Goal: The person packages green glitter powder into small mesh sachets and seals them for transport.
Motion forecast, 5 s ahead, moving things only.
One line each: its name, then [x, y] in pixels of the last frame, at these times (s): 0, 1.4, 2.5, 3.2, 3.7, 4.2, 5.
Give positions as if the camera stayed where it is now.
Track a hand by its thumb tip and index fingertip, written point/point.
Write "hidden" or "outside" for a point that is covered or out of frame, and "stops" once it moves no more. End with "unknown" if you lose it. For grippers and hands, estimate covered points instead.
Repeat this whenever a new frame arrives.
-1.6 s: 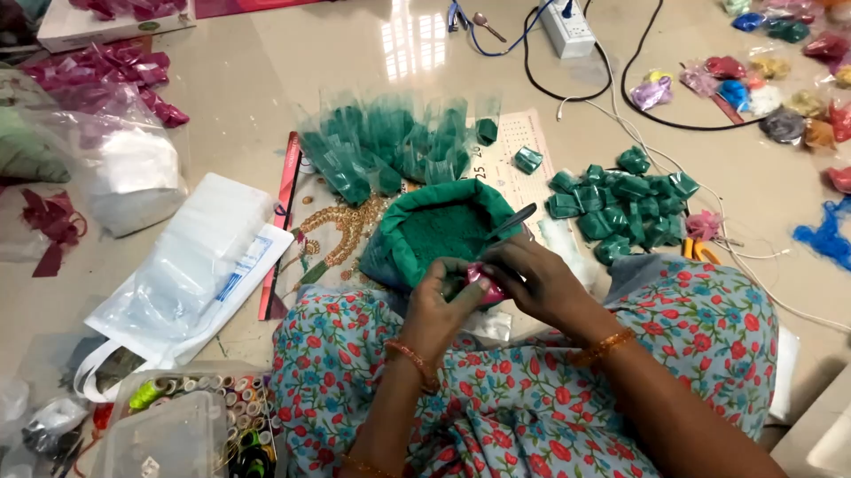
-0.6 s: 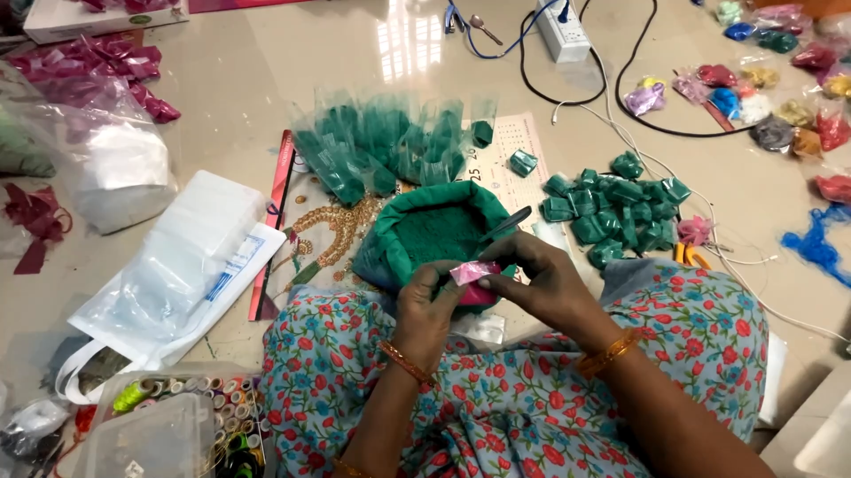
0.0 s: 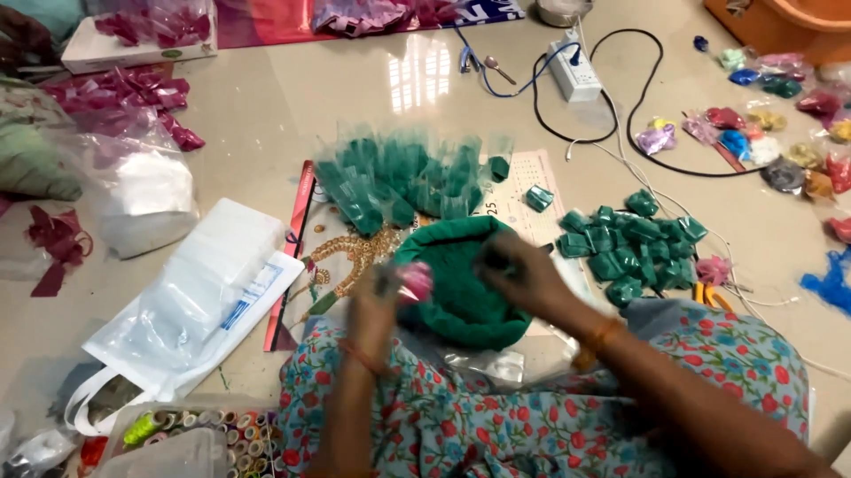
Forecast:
small shiny pink packet: [414, 281] [325, 258] stops
clear sachet of green powder: hidden [529, 226] [590, 265] [536, 243] [481, 248] [473, 262] [359, 326]
left hand: [399, 280]/[399, 276] [564, 251]/[503, 190] [578, 245]/[586, 235] [520, 239]/[513, 236] [498, 261]/[496, 238] [479, 254]/[476, 241] [355, 351]/[320, 348]
right hand: [479, 274]/[481, 264] [591, 189]/[581, 151] [605, 211]/[601, 195] [555, 263]/[583, 235] [537, 246]/[545, 226] [499, 290]/[496, 284] [378, 329]/[388, 316]

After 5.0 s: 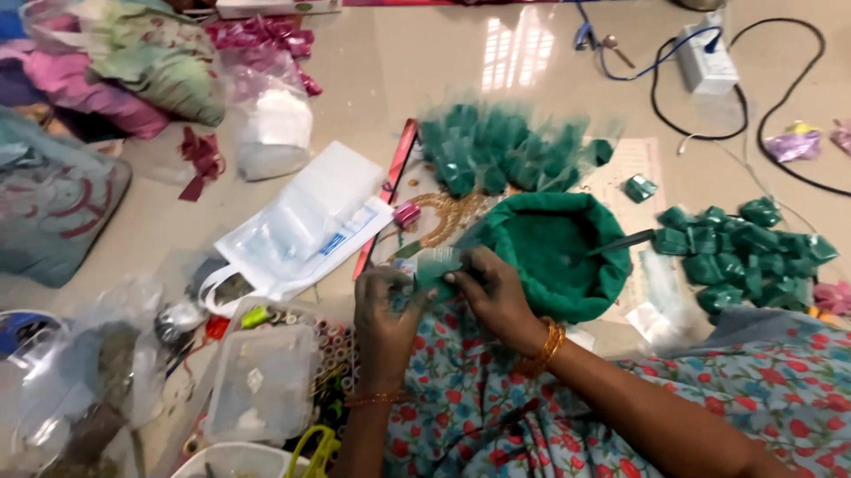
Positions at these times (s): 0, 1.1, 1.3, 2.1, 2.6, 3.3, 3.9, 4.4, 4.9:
clear sachet of green powder: [436, 270] [419, 284] [422, 286] [421, 304] [425, 306] [427, 309] [426, 305] [435, 331] [440, 331]
left hand: [430, 290]/[401, 280] [415, 303]/[405, 293] [425, 311]/[405, 284] [400, 317]/[399, 300] [403, 319]/[405, 298] [399, 319]/[403, 303] [423, 307]/[410, 306] [416, 302]/[418, 298] [410, 311]/[417, 301]
right hand: [451, 276]/[462, 267] [434, 305]/[438, 289] [439, 303]/[443, 289] [440, 303]/[433, 285] [447, 309]/[441, 293] [450, 310]/[448, 296] [439, 305]/[442, 296] [440, 299]/[437, 285] [446, 300]/[441, 297]

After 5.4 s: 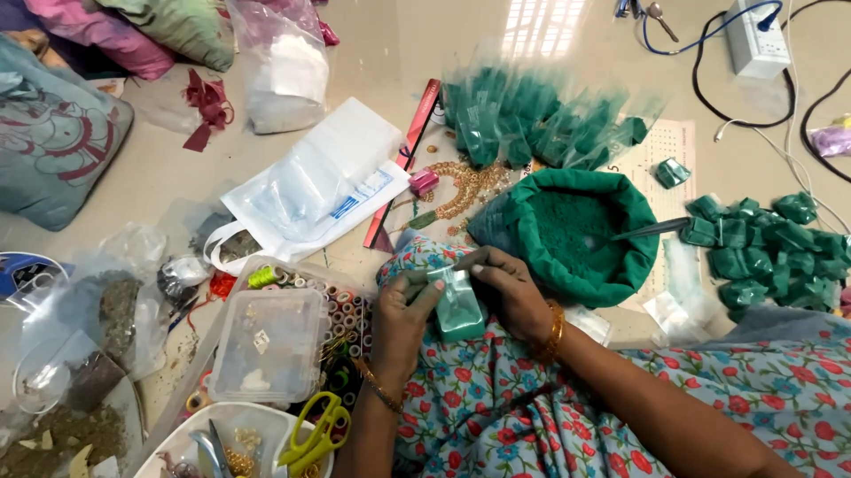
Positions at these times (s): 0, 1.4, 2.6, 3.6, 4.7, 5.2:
clear sachet of green powder: [457, 307] [461, 306] [455, 316] [449, 308] [438, 304] [435, 305]
left hand: [440, 284]/[438, 276] [445, 289]/[441, 282] [442, 315]/[437, 304] [451, 306]/[434, 286] [399, 286]/[411, 280] [423, 295]/[430, 292]
right hand: [476, 272]/[463, 270] [470, 284]/[469, 283] [483, 321]/[461, 307] [460, 289]/[455, 282] [456, 284]/[439, 282] [467, 266]/[450, 251]

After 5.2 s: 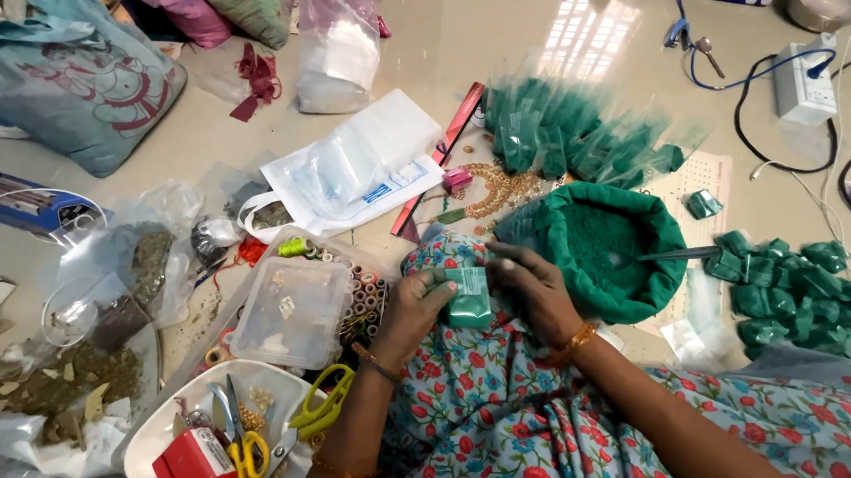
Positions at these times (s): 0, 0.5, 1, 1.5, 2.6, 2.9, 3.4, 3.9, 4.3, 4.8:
clear sachet of green powder: [467, 297] [470, 302] [476, 303] [474, 300] [475, 306] [472, 315] [477, 317] [474, 294] [371, 177] [402, 197]
left hand: [455, 286]/[462, 284] [463, 284]/[461, 277] [458, 289]/[465, 284] [462, 284]/[465, 273] [458, 294]/[459, 285] [462, 306]/[460, 294] [468, 323]/[465, 313] [456, 298]/[450, 288] [353, 179]/[343, 178] [385, 197]/[373, 197]
right hand: [505, 263]/[489, 247] [486, 282]/[482, 274] [493, 282]/[489, 281] [494, 283]/[488, 282] [497, 296]/[491, 287] [494, 317]/[481, 304] [495, 322]/[491, 309] [501, 299]/[506, 288] [561, 279]/[567, 269] [544, 285]/[543, 276]

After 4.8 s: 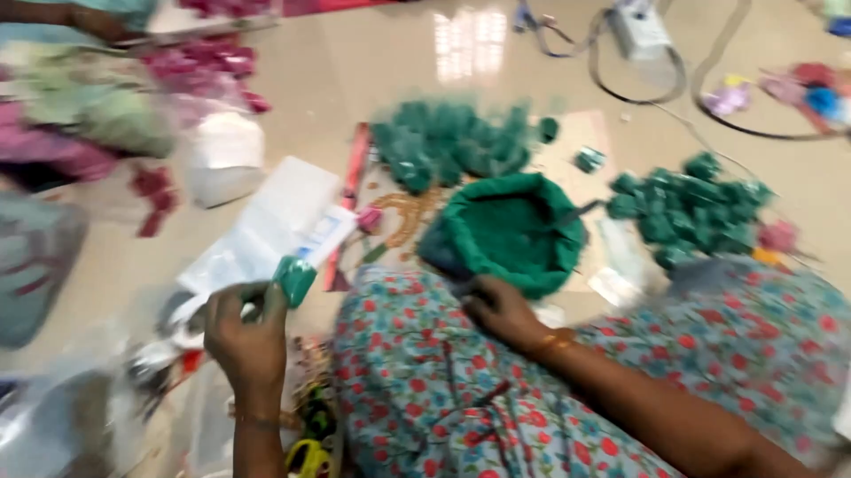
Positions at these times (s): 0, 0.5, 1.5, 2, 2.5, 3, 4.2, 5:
small shiny pink packet: [368, 219] [368, 219] [368, 219] [368, 219] [368, 219] [368, 219] [369, 239] hidden
clear sachet of green powder: [294, 280] [371, 343] [452, 303] [515, 263] [569, 156] [537, 165] stops
small dark stapler: hidden hidden outside [537, 255] hidden hidden hidden hidden
left hand: [273, 289]/[261, 293] [363, 350]/[367, 348] [438, 309]/[430, 305] [521, 265]/[515, 254] [399, 243]/[386, 239] [397, 243]/[382, 230] [383, 248]/[351, 245] [398, 251]/[377, 250]
right hand: [468, 303]/[466, 295] [572, 329]/[558, 295] outside [548, 264]/[536, 253] [578, 152]/[582, 145] [549, 159]/[554, 159] [616, 247]/[624, 241] [621, 256]/[624, 250]

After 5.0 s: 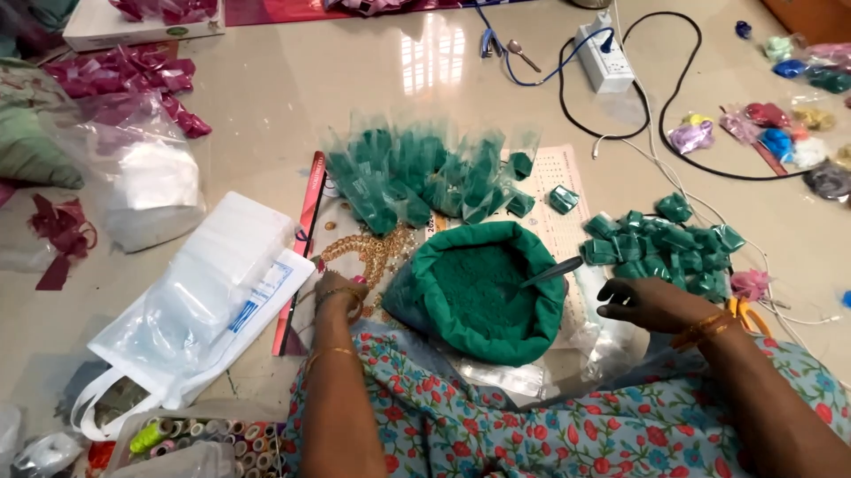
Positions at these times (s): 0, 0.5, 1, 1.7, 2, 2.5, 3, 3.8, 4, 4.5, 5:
empty clear plastic sachet: hidden hidden hidden hidden hidden hidden [492, 351] [485, 353] [490, 355] [489, 341] [461, 329]
left hand: [361, 289]/[338, 287] [212, 116]/[131, 118] [386, 278]/[436, 259] [492, 419]/[489, 413] [489, 408]/[485, 394] [477, 346]/[458, 337] [466, 334]/[467, 333] [493, 356]/[465, 353] [465, 333]/[470, 355] [464, 347]/[462, 338] [484, 365]/[470, 352]
right hand: [602, 310]/[604, 299] [600, 318]/[602, 306] [539, 320]/[534, 263] [584, 304]/[598, 296] [538, 381]/[548, 365] [527, 387]/[524, 374] [523, 381]/[526, 381] [503, 360]/[490, 341] [504, 344]/[508, 337] [513, 323]/[511, 316] [506, 414]/[496, 363]

